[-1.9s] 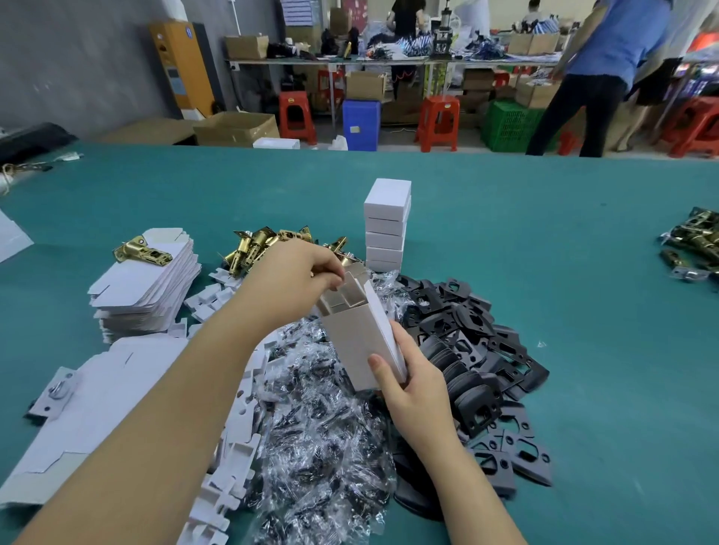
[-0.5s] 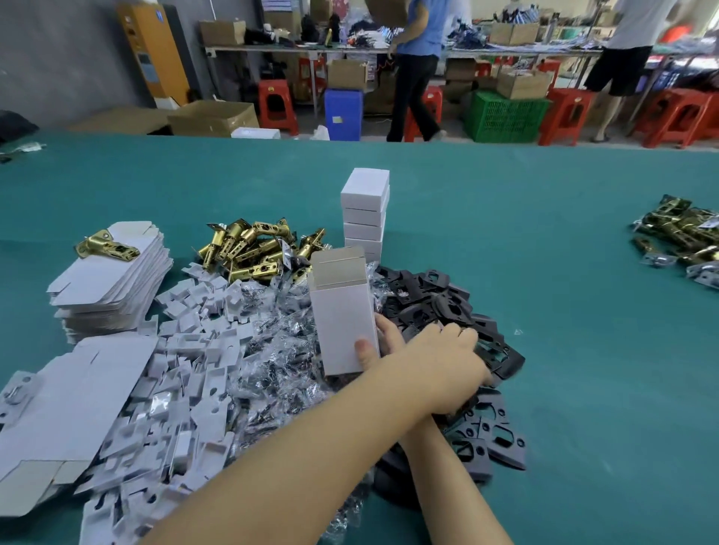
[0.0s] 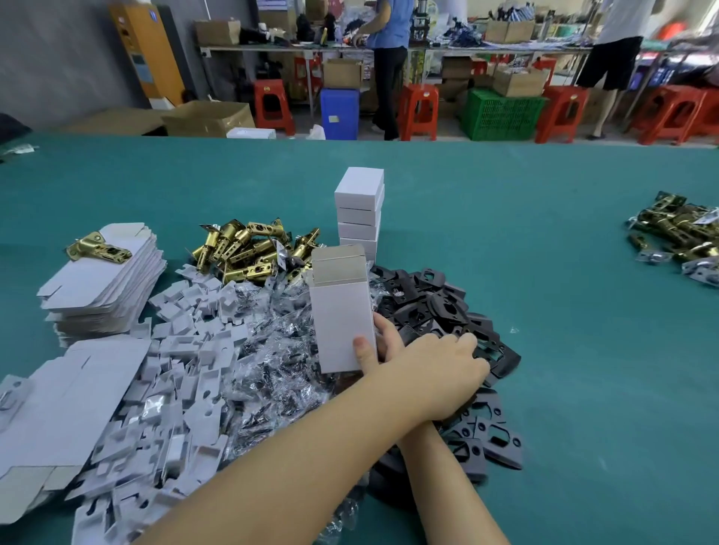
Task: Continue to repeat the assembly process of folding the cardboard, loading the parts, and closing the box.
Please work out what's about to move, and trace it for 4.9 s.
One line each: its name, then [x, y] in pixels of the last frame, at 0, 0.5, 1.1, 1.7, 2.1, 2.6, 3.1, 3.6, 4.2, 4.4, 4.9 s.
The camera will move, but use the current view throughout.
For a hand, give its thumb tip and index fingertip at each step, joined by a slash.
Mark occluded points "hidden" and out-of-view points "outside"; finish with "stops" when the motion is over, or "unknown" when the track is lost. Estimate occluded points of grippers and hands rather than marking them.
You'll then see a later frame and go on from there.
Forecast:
white cardboard box: hidden [344, 351] [339, 321] [347, 328] [352, 314] [361, 309] [362, 307] [358, 309] [349, 315] [348, 317] [349, 321]
black plastic plate: hidden [433, 292] [333, 285] hidden hidden hidden hidden hidden hidden hidden hidden
small clear bag of screws: hidden hidden hidden hidden hidden hidden hidden [291, 293] [343, 260] [344, 267] hidden

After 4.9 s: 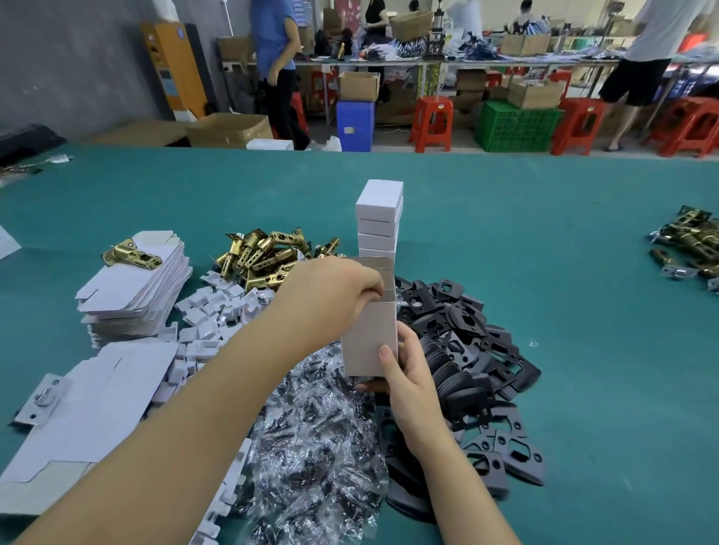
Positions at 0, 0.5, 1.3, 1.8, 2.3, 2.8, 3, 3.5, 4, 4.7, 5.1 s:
white cardboard box: [371, 330] [374, 330] [371, 326] [363, 347] [363, 355] [363, 359] [363, 359] [364, 360] [369, 362] [370, 367] [372, 369]
small clear bag of screws: hidden hidden [375, 300] [365, 324] [369, 330] [372, 334] [373, 335] hidden hidden hidden hidden
left hand: [379, 279]/[384, 282] [376, 283]/[382, 284] [349, 319]/[341, 267] [341, 345]/[330, 290] [345, 350]/[335, 302] [341, 326]/[356, 319] [348, 319]/[346, 310] [349, 320]/[364, 320] [371, 347]/[371, 323] [368, 340]/[375, 326] [367, 342]/[376, 323]
right hand: [380, 347]/[380, 322] [381, 345]/[384, 320] [381, 346]/[386, 320] [390, 347]/[405, 307] [393, 352]/[388, 315] [394, 352]/[383, 326] [394, 349]/[385, 328] [393, 348]/[394, 322] [398, 343]/[398, 312] [403, 340]/[390, 325] [406, 337]/[393, 324]

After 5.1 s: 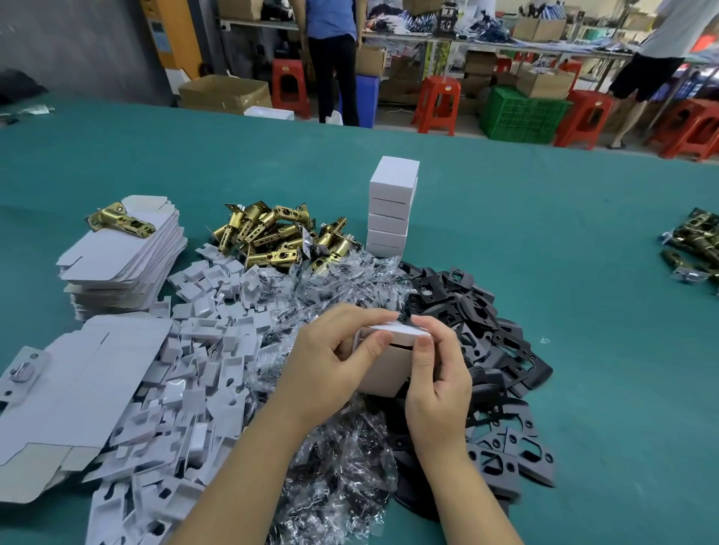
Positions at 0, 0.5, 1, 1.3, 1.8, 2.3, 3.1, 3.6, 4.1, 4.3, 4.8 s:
white cardboard box: [389, 362] [382, 361] [382, 359] [385, 359] [381, 361] [380, 361] [376, 351] [356, 340] [363, 347] [368, 327] [402, 137]
left hand: [384, 331]/[394, 312] [378, 327]/[397, 319] [377, 325]/[395, 312] [380, 328]/[398, 313] [373, 324]/[393, 314] [370, 322]/[392, 317] [366, 314]/[382, 300] [322, 304]/[348, 304] [374, 386]/[360, 318] [368, 354]/[355, 305] [421, 162]/[380, 126]
right hand: [429, 330]/[414, 314] [418, 338]/[404, 324] [417, 338]/[406, 322] [420, 337]/[408, 322] [418, 341]/[403, 327] [414, 344]/[401, 330] [384, 351]/[415, 302] [368, 368]/[370, 327] [393, 371]/[376, 331] [389, 347]/[403, 304] [390, 342]/[398, 315]

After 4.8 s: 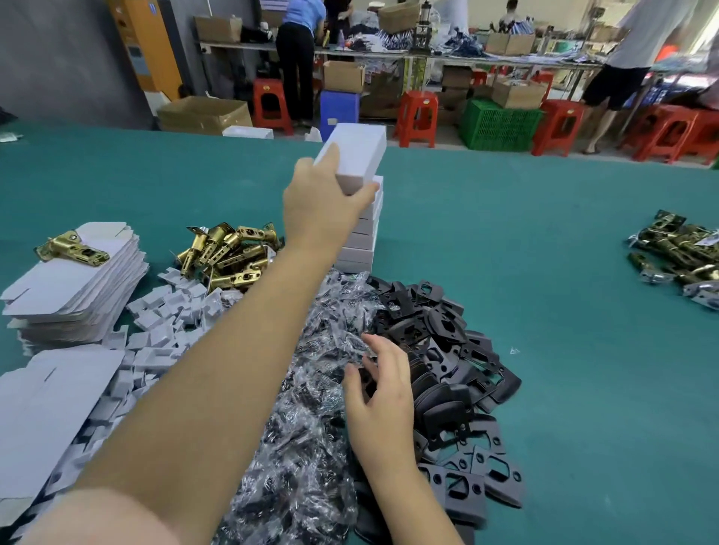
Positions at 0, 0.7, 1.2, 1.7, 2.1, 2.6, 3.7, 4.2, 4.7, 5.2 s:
white cardboard box: [354, 155] [369, 175] [359, 177] stops
white cardboard box: [43, 418] [43, 418] [43, 418] [43, 418] [60, 454] [213, 258] [351, 403] [343, 396] [338, 380] [342, 398]
left hand: [373, 179]/[332, 145] [384, 192]/[350, 166] [367, 199]/[355, 192] [126, 349]/[105, 338] [86, 376]/[83, 392] [172, 260]/[181, 271] [362, 369]/[341, 324] [338, 356]/[308, 292] [317, 346]/[316, 322] [325, 364]/[321, 330]
right hand: [351, 363]/[358, 335] [345, 367]/[347, 346] [344, 366]/[345, 348] [335, 369]/[335, 353] [340, 374]/[339, 360] [350, 366]/[344, 356] [339, 362]/[307, 356] [337, 367]/[325, 357] [349, 360]/[364, 318] [357, 360]/[359, 322]

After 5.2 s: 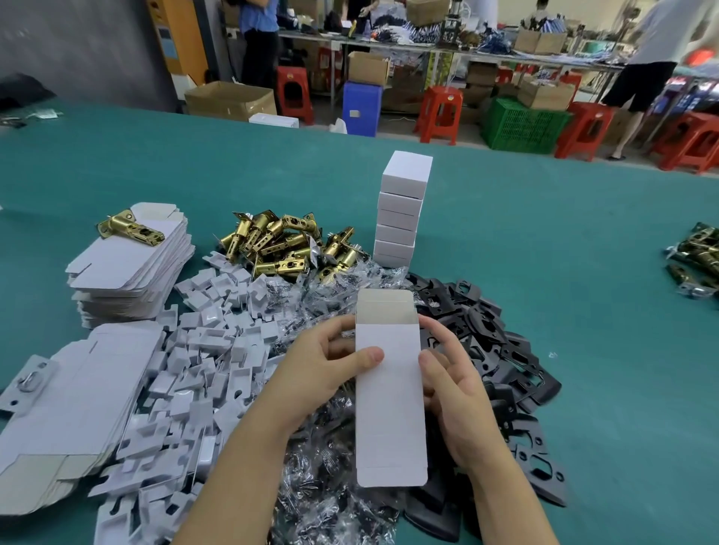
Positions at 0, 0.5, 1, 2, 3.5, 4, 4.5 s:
white cardboard box: [390, 389] [376, 405] [377, 417] [387, 427] stops
left hand: [382, 355]/[373, 321] [369, 338]/[355, 295] [369, 345]/[372, 344] [365, 330]/[375, 340] [360, 329]/[376, 322] [347, 325]/[366, 329] [346, 329]/[368, 334]
right hand: [415, 353]/[415, 317] [406, 358]/[398, 339] [404, 357]/[395, 341] [407, 361]/[397, 352] [386, 376]/[375, 342] [382, 384]/[367, 349] [383, 383]/[368, 351]

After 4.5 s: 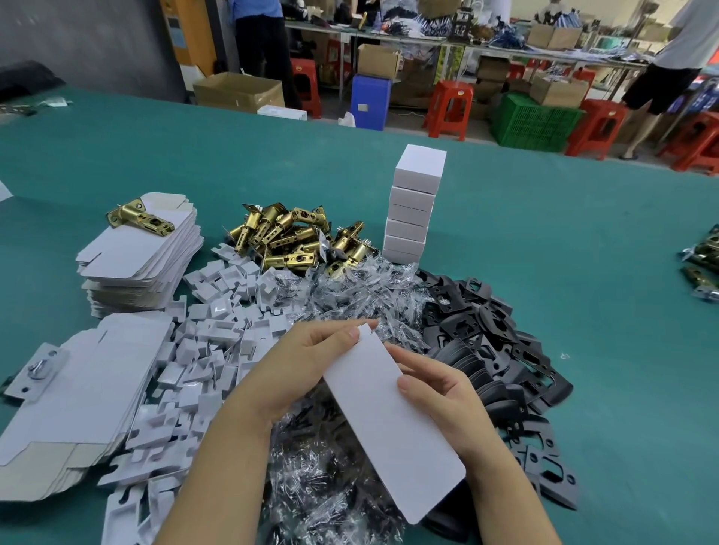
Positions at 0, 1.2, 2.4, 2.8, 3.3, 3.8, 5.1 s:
white cardboard box: [393, 420] [406, 422] [403, 319] [411, 327] [406, 324] stops
left hand: [357, 325]/[380, 330] [381, 350]/[396, 313] [385, 348]/[382, 322] [393, 352]/[384, 336] [330, 319]/[344, 318] [304, 216]/[286, 204] [348, 206]/[367, 191]
right hand: [395, 380]/[379, 347] [405, 378]/[389, 345] [443, 332]/[399, 332] [404, 358]/[402, 335] [398, 356]/[399, 339] [396, 352]/[396, 340] [393, 353]/[396, 338]

